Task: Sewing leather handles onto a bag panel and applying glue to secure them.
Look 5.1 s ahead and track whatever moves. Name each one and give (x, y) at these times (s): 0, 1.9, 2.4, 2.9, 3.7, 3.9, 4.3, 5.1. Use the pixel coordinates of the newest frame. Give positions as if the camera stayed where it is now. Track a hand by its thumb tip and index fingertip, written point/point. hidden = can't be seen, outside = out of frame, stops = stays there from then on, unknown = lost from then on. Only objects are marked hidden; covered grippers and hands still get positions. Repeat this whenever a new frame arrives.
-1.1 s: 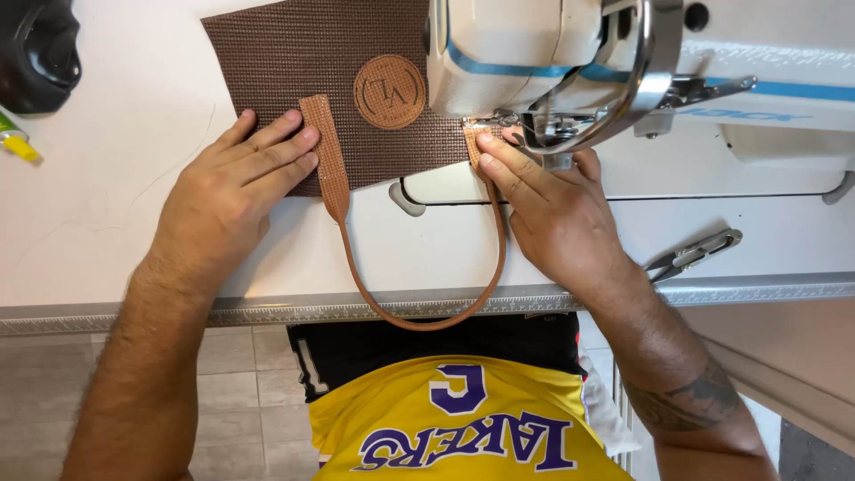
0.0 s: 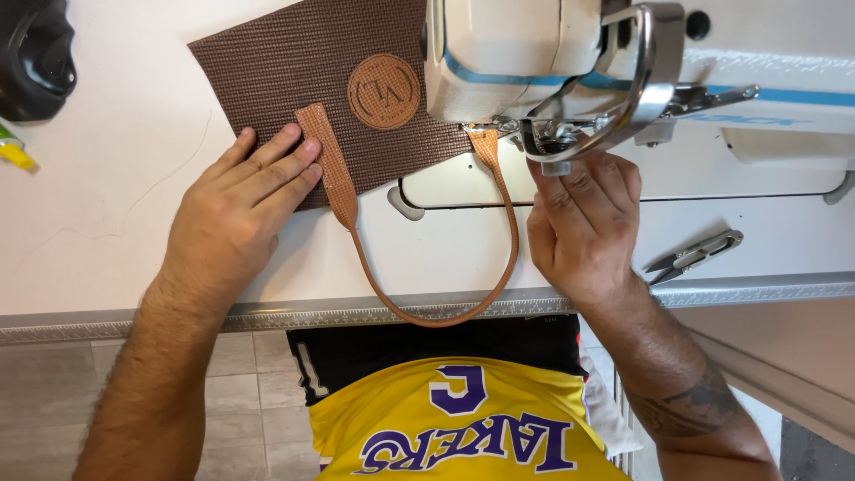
brown leather bag panel with round logo and attached handle: (367, 99) (369, 95) (360, 127) (268, 191) (284, 226) (303, 239) (309, 248) (303, 225)
metal thread snips with black blades: (695, 255) (695, 255) (695, 255) (695, 255) (503, 258) (465, 233) (394, 188) (408, 182)
left hand: (297, 179)/(318, 169) (273, 73)/outside (258, 102)/(237, 96) (162, 209)/(114, 196) (396, 156)/(415, 124) (407, 164)/(427, 131) (408, 166)/(424, 134) (330, 121)/(326, 124)

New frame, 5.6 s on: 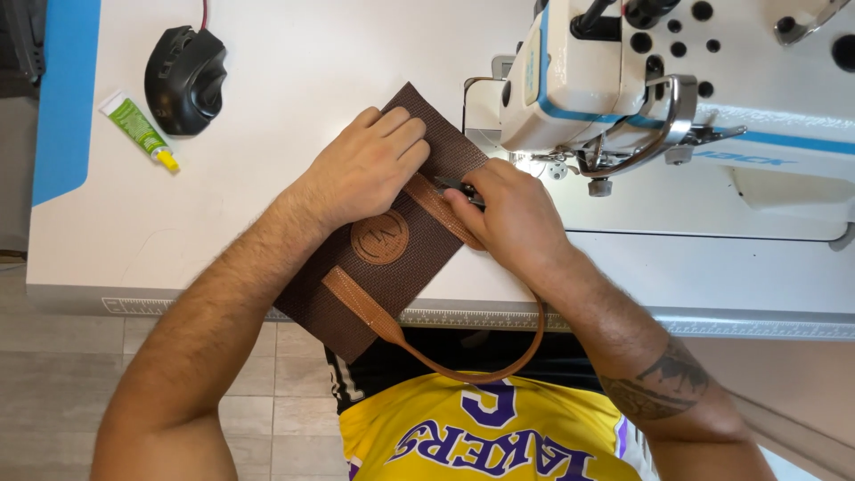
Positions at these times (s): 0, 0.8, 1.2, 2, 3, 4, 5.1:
brown leather bag panel with round logo and attached handle: (378, 235) (377, 233) (359, 257) (407, 265) (389, 285) (399, 310) (387, 389)
metal thread snips with black blades: (465, 192) (545, 261) (639, 240) (579, 229) (476, 268) (511, 326) (487, 388)
left hand: (422, 154)/(411, 158) (400, 150)/(415, 110) (367, 190)/(359, 163) (436, 188)/(438, 113) (437, 300)/(434, 318) (400, 317)/(399, 326) (422, 448)/(411, 445)
right hand: (450, 191)/(464, 182) (531, 267)/(541, 245) (623, 241)/(642, 213) (564, 249)/(564, 220) (480, 260)/(484, 281) (518, 315)/(500, 334) (471, 395)/(464, 383)

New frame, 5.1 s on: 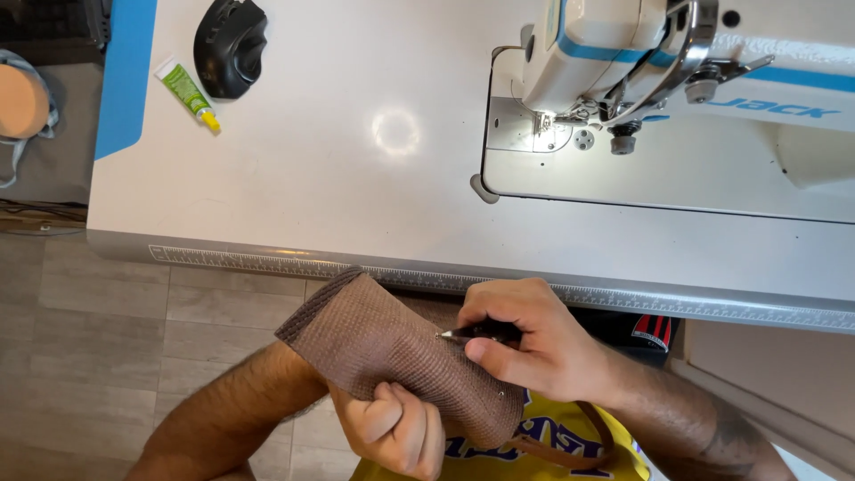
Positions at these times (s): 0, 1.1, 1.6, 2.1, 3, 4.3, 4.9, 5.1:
brown leather bag panel with round logo and attached handle: (394, 350) (398, 356) (419, 339) (313, 223) (328, 211) (352, 206) stops
metal thread snips with black blades: (481, 331) (481, 339) (616, 259) (649, 201) (679, 200) stops
left hand: (421, 399)/(412, 398) (447, 410)/(435, 406) (438, 372)/(443, 381) (344, 122)/(311, 124) (261, 227)/(224, 192) (151, 196)/(176, 205) (162, 184)/(174, 206) (212, 179)/(193, 164)
right hand: (467, 344)/(465, 340) (471, 345)/(455, 344) (593, 251)/(592, 248) (634, 205)/(651, 179) (456, 243)/(483, 229) (512, 261)/(514, 248) (469, 242)/(471, 224) (414, 170)/(411, 132)

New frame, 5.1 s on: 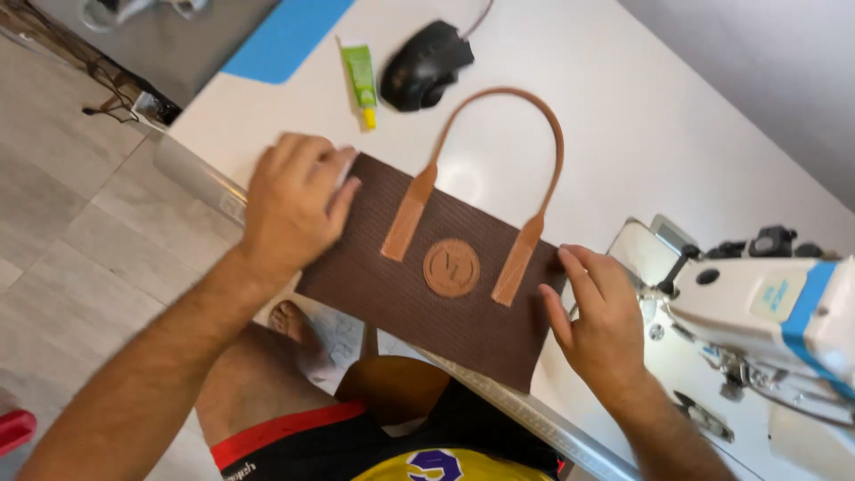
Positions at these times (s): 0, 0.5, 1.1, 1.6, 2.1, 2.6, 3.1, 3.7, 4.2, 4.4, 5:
brown leather bag panel with round logo and attached handle: (448, 269) (359, 222) hidden outside outside outside outside stops
left hand: (358, 177)/(351, 154) (228, 177)/(218, 163) unknown
right hand: (542, 283)/(562, 253) (422, 203)/(430, 188) unknown

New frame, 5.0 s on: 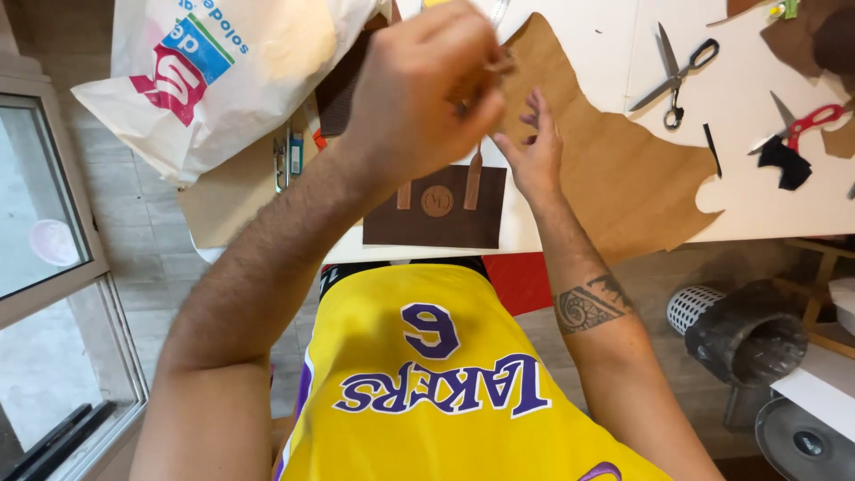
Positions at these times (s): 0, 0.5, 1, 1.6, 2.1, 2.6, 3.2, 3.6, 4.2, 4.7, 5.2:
plain dark brown leather bag panel: (342, 91) (342, 91) (342, 91) (412, 44) (415, 51) (437, 32) (459, 195) (441, 225) (437, 209) stops
tan leather handle strap: (497, 67) (476, 59) (447, 89) (401, 20) (401, 14) outside (471, 188) (448, 179) (465, 224) (463, 148) (472, 51)
left hand: (483, 74)/(489, 73) outside (365, 127)/(362, 114) (330, 119)/(320, 93) (322, 113)/(324, 102) (377, 84)/(392, 82) (366, 228)/(361, 219) (378, 245)/(375, 236) (387, 294)/(391, 281) (361, 212)/(361, 199) (388, 159)/(376, 137)
right hand: (497, 137)/(538, 89) (527, 161)/(516, 134) (523, 158)/(526, 157) (459, 62)/(460, 53) (477, 47)/(469, 42) (468, 46)/(456, 23) (540, 175)/(560, 173) (503, 208)/(518, 210) (514, 253)/(514, 254) (536, 197)/(537, 183) (530, 149)/(534, 134)

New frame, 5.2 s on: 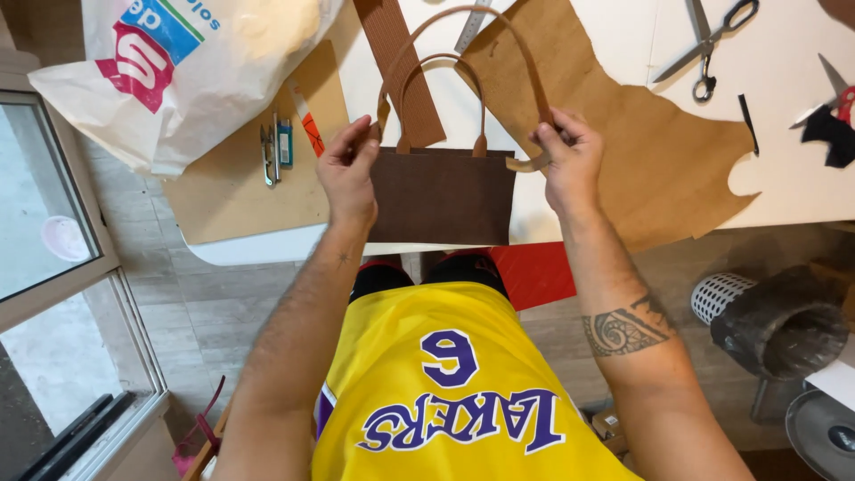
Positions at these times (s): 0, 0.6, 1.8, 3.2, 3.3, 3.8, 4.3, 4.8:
tan leather handle strap: (470, 8) (447, 97) (447, 55) (432, 71) (430, 74) (430, 88) (436, 74) (438, 62)
left hand: (379, 140)/(365, 116) (382, 173)/(380, 178) (375, 112)/(382, 106) (402, 165)/(400, 127) (396, 161)/(402, 151) (391, 180)/(394, 170) (397, 174)/(393, 161) (398, 158)/(395, 142)
right hand: (540, 124)/(545, 107) (519, 141)/(512, 135) (517, 150)/(517, 146) (488, 143)/(491, 137) (490, 143)/(491, 139) (489, 188)/(494, 172) (484, 172)/(486, 164) (486, 164)/(487, 157)

